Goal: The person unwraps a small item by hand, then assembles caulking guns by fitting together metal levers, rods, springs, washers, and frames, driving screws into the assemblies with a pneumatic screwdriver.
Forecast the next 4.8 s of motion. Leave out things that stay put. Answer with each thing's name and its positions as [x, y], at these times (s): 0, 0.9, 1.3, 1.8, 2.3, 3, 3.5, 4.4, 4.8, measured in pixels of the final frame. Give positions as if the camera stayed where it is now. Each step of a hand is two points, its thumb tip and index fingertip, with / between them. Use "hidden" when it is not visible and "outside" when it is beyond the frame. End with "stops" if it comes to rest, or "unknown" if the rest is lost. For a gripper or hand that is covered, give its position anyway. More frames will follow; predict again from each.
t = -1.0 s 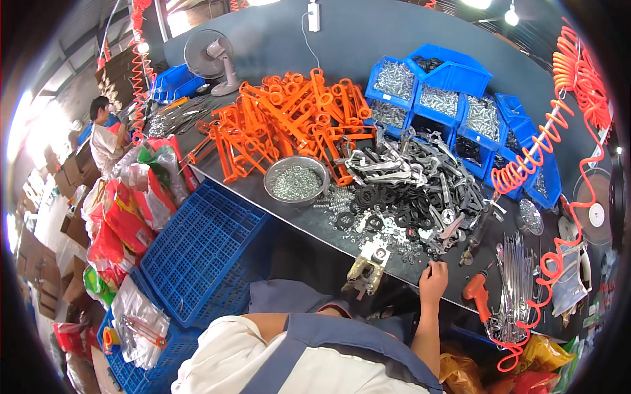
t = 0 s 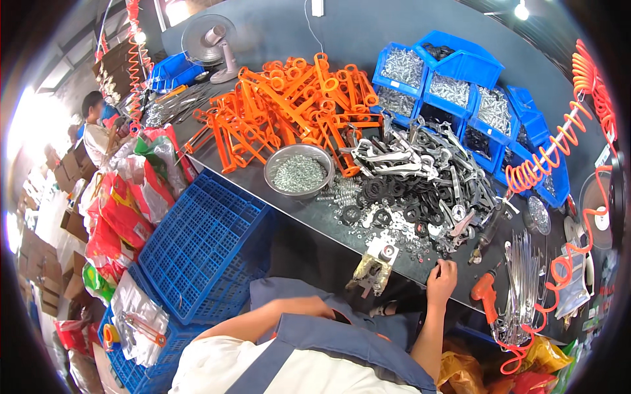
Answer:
purple candy wrapper: hidden [435, 157] [449, 124] [425, 155] [326, 241] [270, 280] [295, 267] [309, 279] [317, 270]
right hand: [438, 266]/[439, 261] [460, 147]/[460, 176] [486, 117]/[482, 145] [458, 154]/[443, 165] [333, 239]/[329, 224] [269, 284]/[266, 275] [293, 272]/[293, 263] [308, 287]/[305, 270] [328, 278]/[328, 263]

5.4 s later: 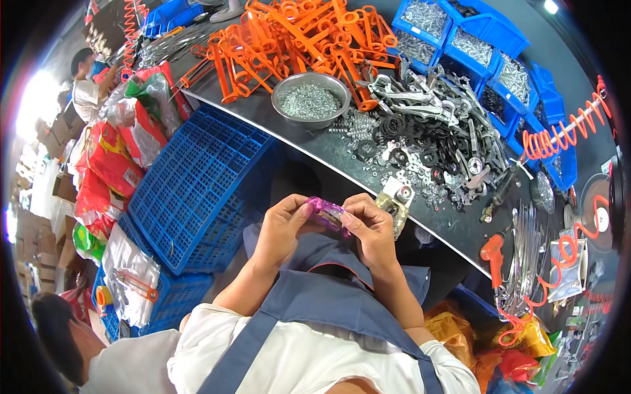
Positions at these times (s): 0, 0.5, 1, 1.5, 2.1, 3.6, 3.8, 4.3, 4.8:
purple candy wrapper: [328, 213] [343, 222] [367, 216] [388, 210] [425, 307] [399, 292] [392, 286] hidden hidden
left hand: [308, 202]/[318, 203] [315, 211]/[329, 214] outside [337, 216]/[350, 199] [368, 363]/[400, 366] [397, 260]/[404, 248] [398, 278]/[402, 262] [377, 276]/[386, 265] [363, 267]/[369, 260]
right hand: [342, 216]/[340, 215] [369, 224]/[364, 216] [410, 392]/[416, 384] [412, 230]/[411, 221] [430, 311]/[430, 309] [414, 290]/[428, 269] [400, 289]/[405, 278] [425, 290]/[426, 289] [408, 258]/[408, 256]

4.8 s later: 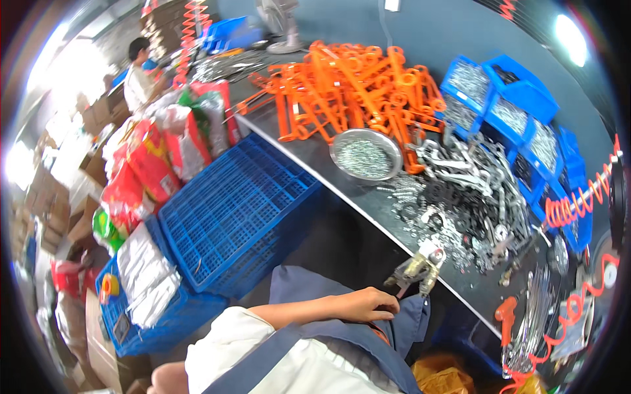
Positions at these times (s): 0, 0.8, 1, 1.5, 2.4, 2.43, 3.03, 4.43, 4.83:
silver metal lever handle assembly: [503, 244] [503, 244] [503, 244] [503, 244] [503, 244] [504, 244] [453, 299] [408, 273] [412, 287]
left hand: [390, 317]/[396, 311] [237, 305]/[266, 291] [340, 286]/[354, 266] [413, 277]/[421, 272] [375, 272]/[381, 271] [376, 275]/[382, 273] [396, 325]/[421, 283] [406, 269]/[416, 233] [401, 273]/[411, 256]
right hand: [425, 313]/[425, 312] [416, 333]/[414, 332] [417, 356]/[417, 355] [465, 299]/[467, 298] [485, 265]/[488, 259] [488, 263]/[491, 256] [460, 296]/[459, 289] [480, 289]/[482, 287] [486, 292]/[488, 290]

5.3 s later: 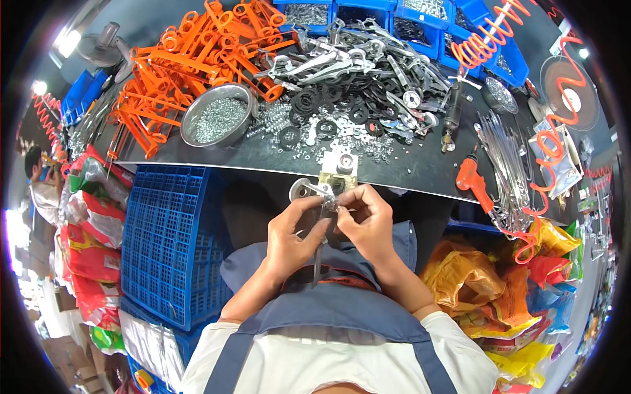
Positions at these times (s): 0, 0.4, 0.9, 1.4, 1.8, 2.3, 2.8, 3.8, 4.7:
silver metal lever handle assembly: [318, 217] [299, 195] [257, 222] [272, 237] [284, 243] [293, 225] [295, 220] [257, 217] [280, 221]
small metal plate: hidden hidden hidden hidden hidden [345, 165] [312, 208] hidden hidden
left hand: [326, 220]/[320, 200] [313, 214]/[306, 200] [258, 205]/[258, 198] [256, 210]/[256, 205] [264, 212]/[264, 207] [292, 197]/[290, 194] [300, 198]/[297, 194] [241, 221]/[244, 177] [265, 205]/[274, 179]
right hand: [336, 211]/[341, 206] [319, 211]/[326, 204] [317, 136]/[316, 135] [315, 149]/[316, 144] [304, 142]/[307, 139] [332, 180]/[334, 177] [319, 214]/[316, 200] [452, 170]/[458, 158] [525, 171]/[524, 173]

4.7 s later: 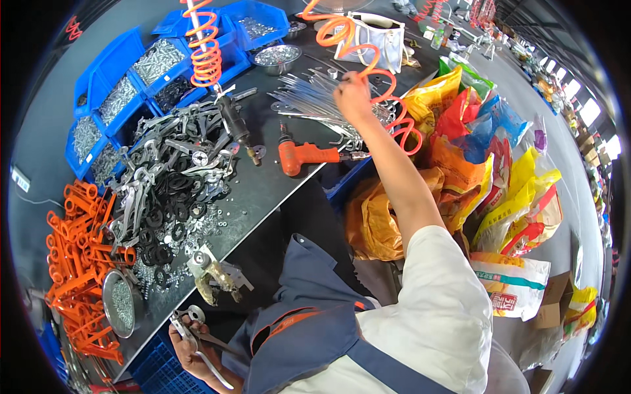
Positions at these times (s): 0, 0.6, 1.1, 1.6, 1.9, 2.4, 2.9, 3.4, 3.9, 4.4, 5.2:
silver metal lever handle assembly: [196, 345] [208, 342] [199, 334] [183, 321] [185, 316] [180, 323] [181, 279] [204, 347] [197, 338] [196, 315] [205, 315]
hooked metal rod: [340, 79] [310, 164] [296, 209] [229, 304] [225, 291] [235, 300] [211, 274] [221, 300] [233, 327] [235, 311] [242, 310]
left hand: [185, 341]/[177, 317] [196, 337]/[186, 319] [195, 325]/[178, 318] [197, 320]/[177, 320] [202, 319]/[180, 317] [205, 317]/[186, 313] [217, 326]/[195, 309] [197, 367]/[190, 342] [203, 341]/[205, 323] [209, 315]/[203, 300] [223, 316]/[215, 307]
right hand: [339, 89]/[341, 91] [314, 176]/[300, 194] [300, 215]/[283, 216] [254, 297]/[222, 308] [256, 286]/[224, 296] [267, 293]/[234, 299] [203, 285]/[199, 275] [220, 311]/[213, 310] [196, 220]/[197, 215] [205, 260]/[198, 258] [222, 291]/[212, 279]

